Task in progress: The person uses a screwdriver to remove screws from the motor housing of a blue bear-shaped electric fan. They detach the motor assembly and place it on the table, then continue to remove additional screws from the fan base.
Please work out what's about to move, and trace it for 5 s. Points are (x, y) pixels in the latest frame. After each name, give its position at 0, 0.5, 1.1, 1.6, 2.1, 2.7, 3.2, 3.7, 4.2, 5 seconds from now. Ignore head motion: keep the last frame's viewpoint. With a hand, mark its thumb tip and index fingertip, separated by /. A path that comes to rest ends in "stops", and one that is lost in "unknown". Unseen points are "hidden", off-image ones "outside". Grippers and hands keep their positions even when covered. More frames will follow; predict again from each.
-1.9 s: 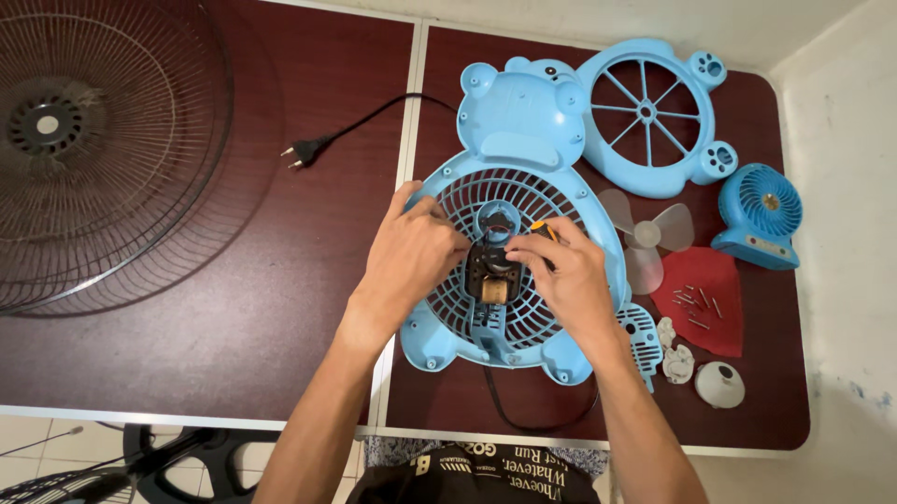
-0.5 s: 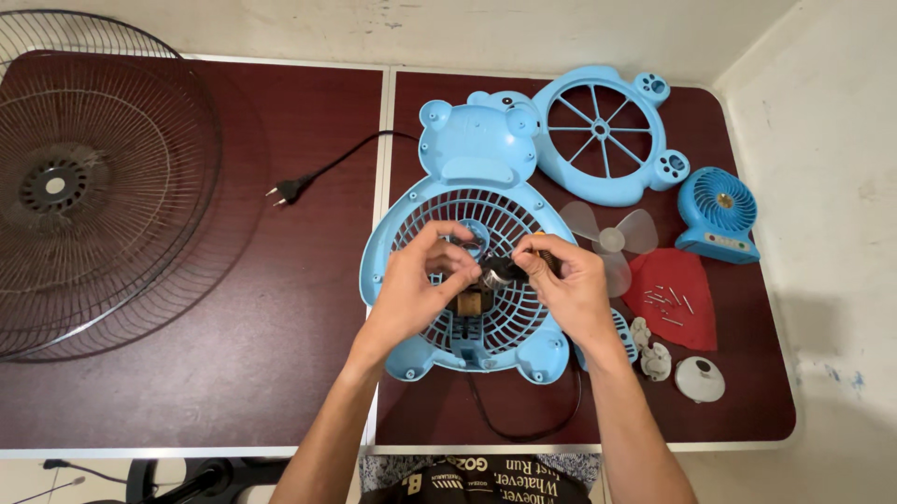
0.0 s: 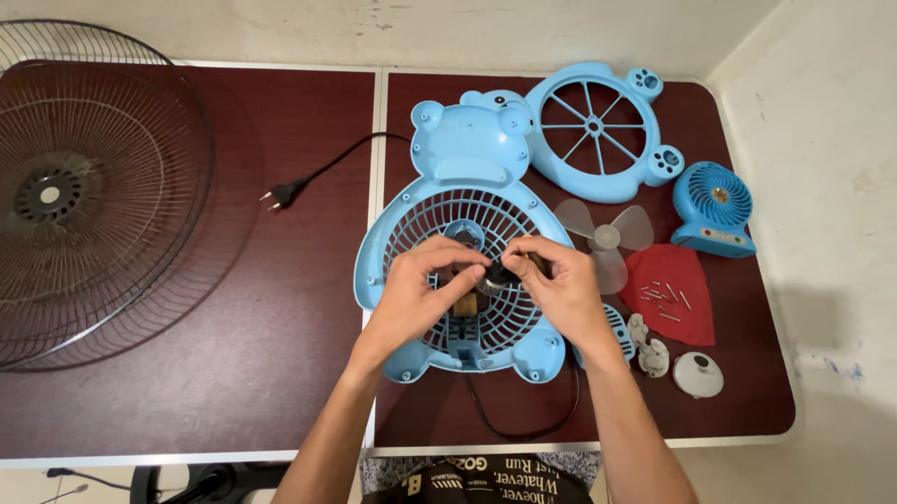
orange and black screwdriver: (538, 263) (527, 260) (523, 265) (526, 267) (527, 266) (503, 271) (500, 269) (526, 273) (629, 304) (749, 319)
silver motor rotor with shaft: (493, 281) (486, 281) (483, 284) (483, 285) (479, 281) (467, 281) (468, 281) (466, 275) stops
black motor bearing bracket: (500, 273) (490, 271) (485, 274) (487, 275) (482, 271) (466, 274) (466, 272) (464, 268) stops
long silver screw: hidden hidden hidden hidden hidden (450, 254) (443, 256) (472, 261) (581, 293) (714, 299)
left hand: (480, 273)/(486, 259) (473, 270)/(473, 260) (468, 270)/(470, 261) (469, 267)/(470, 261) (464, 259)/(465, 249) (439, 256)/(442, 238) (434, 265)/(435, 244) (457, 272)/(456, 248) (570, 299)/(570, 280) (693, 300)/(709, 288)
right hand: (507, 257)/(504, 254) (493, 264)/(496, 251) (489, 267)/(492, 256) (488, 266)/(493, 256) (492, 264)/(496, 253) (472, 272)/(472, 261) (468, 271)/(470, 258) (486, 277)/(486, 252) (589, 303)/(596, 287) (718, 309)/(728, 302)

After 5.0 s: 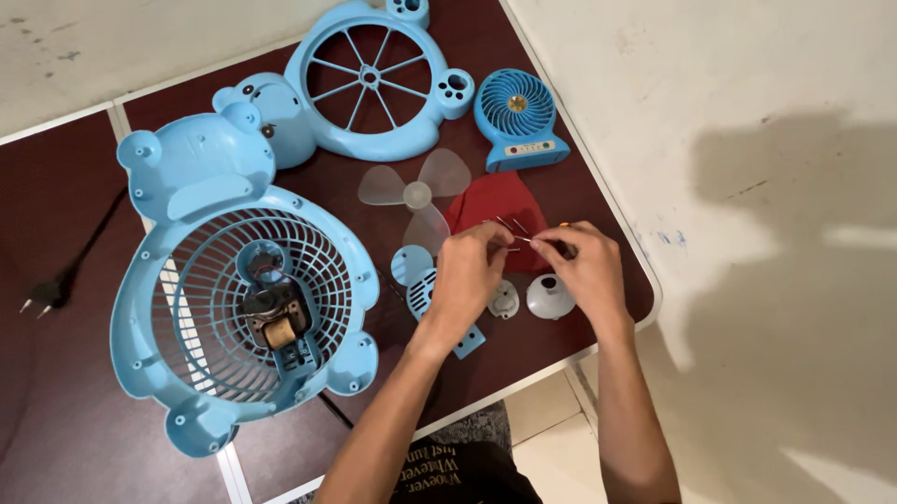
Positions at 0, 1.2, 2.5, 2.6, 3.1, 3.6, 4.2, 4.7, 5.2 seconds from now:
orange and black screwdriver: (563, 244) (400, 292) (297, 301) (300, 306) (309, 326) (323, 320) (339, 330) (367, 307) hidden
silver motor rotor with shaft: (272, 301) (272, 301) (282, 320) (287, 317) (285, 328) (260, 340) (234, 347) (274, 337) (368, 310)
black motor bearing bracket: (269, 295) (269, 295) (292, 303) (297, 303) (302, 316) (318, 304) (332, 300) (366, 293) (421, 259)
left hand: (500, 251)/(508, 233) (334, 337)/(335, 321) (227, 381)/(188, 326) (238, 375)/(219, 324) (245, 378)/(235, 335) (229, 382)/(218, 341) (177, 369)/(201, 340) (260, 367)/(234, 331) (362, 332)/(355, 294)
right hand: (534, 245)/(542, 233) (370, 303)/(359, 281) (261, 309)/(262, 305) (270, 312)/(272, 310) (281, 349)/(275, 319) (300, 340)/(292, 308) (313, 323)/(293, 298) (348, 318)/(343, 293) (410, 283)/(407, 267)

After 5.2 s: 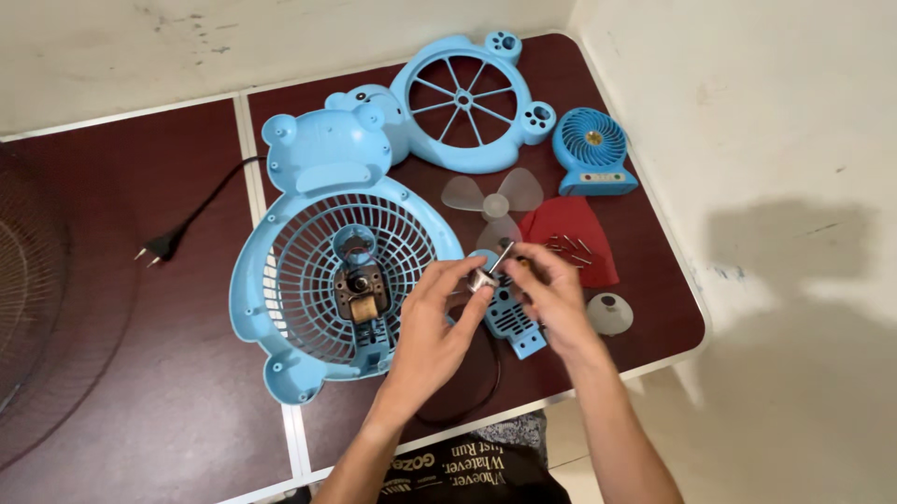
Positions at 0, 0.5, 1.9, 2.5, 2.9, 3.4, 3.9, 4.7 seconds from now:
orange and black screwdriver: hidden hidden (533, 224) (530, 226) (527, 227) (524, 229) (521, 257) (431, 294)
silver motor rotor with shaft: (479, 280) (473, 290) (463, 245) (461, 242) (461, 246) (462, 243) (483, 231) (483, 231)
black motor bearing bracket: (510, 252) (474, 250) (493, 217) (488, 233) (485, 235) (486, 233) (492, 235) (501, 237)
left hand: (487, 292)/(484, 258) (475, 305)/(466, 270) (486, 248)/(466, 236) (483, 242)/(458, 229) (477, 245)/(454, 229) (475, 254)/(451, 226) (468, 279)/(464, 258) (304, 351)/(303, 332)
right hand: (511, 266)/(506, 253) (471, 258)/(466, 245) (497, 223)/(502, 204) (479, 230)/(489, 213) (481, 230)/(489, 215) (503, 221)/(499, 209) (514, 247)/(494, 226) (407, 297)/(404, 280)

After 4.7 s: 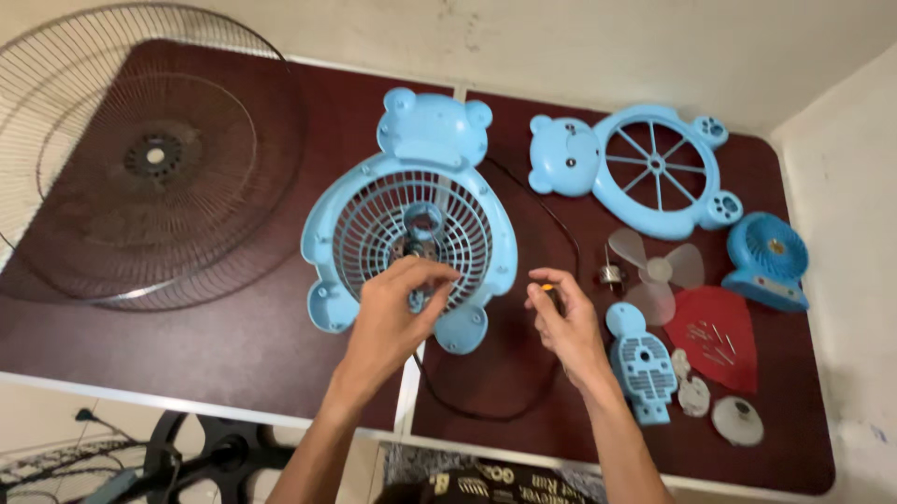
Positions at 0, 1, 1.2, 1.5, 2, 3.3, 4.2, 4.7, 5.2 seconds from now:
blue bear-shaped rear fan housing: (418, 224) (458, 246) (450, 243) (453, 246) (457, 244) stops
orange and black screwdriver: (551, 297) (584, 297) (592, 280) (541, 229) (477, 204) (481, 214) (484, 212) (481, 212) (472, 214)
left hand: (448, 288)/(455, 272) (394, 238)/(406, 227) (419, 246)/(426, 239) (427, 246)/(434, 238) (458, 224)/(463, 214) (463, 225)/(473, 214) (470, 229)/(479, 211) (474, 232)/(473, 219) (463, 233)/(481, 204)
right hand: (530, 289)/(529, 275) (557, 293)/(565, 279) (564, 270)/(571, 254) (543, 221)/(528, 204) (472, 201)/(477, 185) (463, 223)/(474, 198) (466, 219)/(476, 196) (476, 224)/(473, 190) (460, 217)/(469, 202)

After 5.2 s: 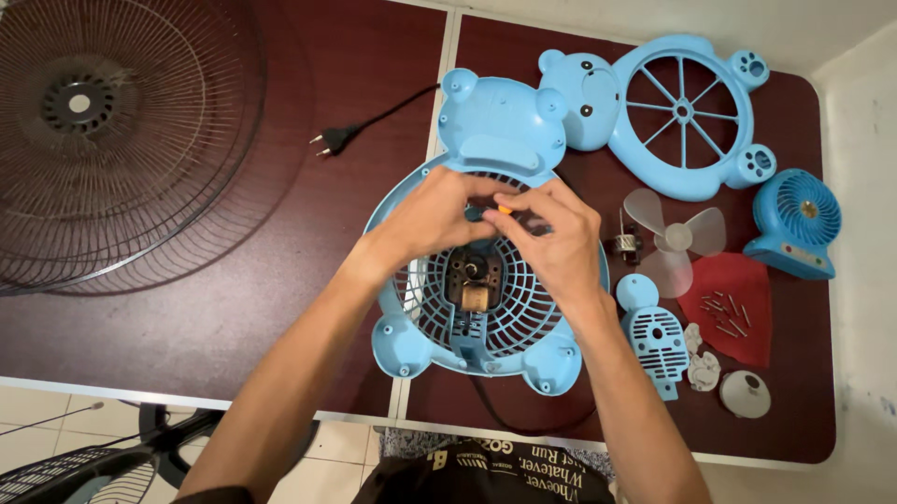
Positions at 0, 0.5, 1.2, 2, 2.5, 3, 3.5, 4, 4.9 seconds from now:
orange and black screwdriver: (505, 211) (523, 207) (514, 209) (508, 211) (506, 201) (505, 209) (501, 214) (511, 210) (515, 204)
left hand: (490, 230)/(513, 194) (514, 225)/(518, 198) (506, 219)/(520, 193) (493, 214)/(507, 197) (492, 222)/(514, 189) (490, 221)/(505, 201) (493, 229)/(510, 193) (491, 225)/(512, 195) (502, 222)/(503, 203)
right hand: (489, 214)/(501, 196) (508, 207)/(522, 192) (524, 206)/(507, 190) (523, 212)/(504, 184) (506, 210)/(505, 176) (500, 204)/(509, 185) (502, 218)/(498, 200) (511, 214)/(502, 194) (506, 209)/(514, 186)

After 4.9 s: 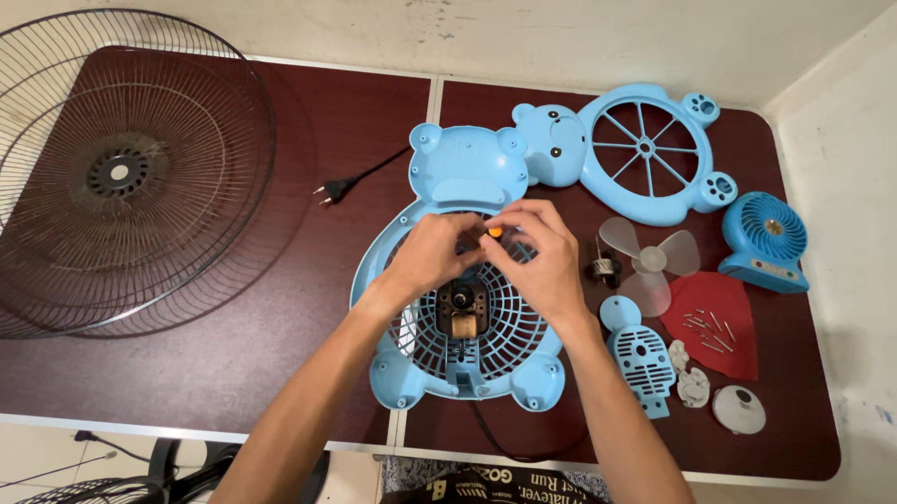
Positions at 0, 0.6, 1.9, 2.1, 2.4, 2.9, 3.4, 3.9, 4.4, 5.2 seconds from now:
right hand: (485, 240)/(491, 220) (478, 241)/(482, 225) (484, 242)/(478, 215) (482, 247)/(479, 225) (481, 240)/(480, 220) (485, 245)/(481, 222) (492, 245)/(487, 226) (482, 246)/(480, 221) (478, 244)/(494, 237) (482, 247)/(472, 227)

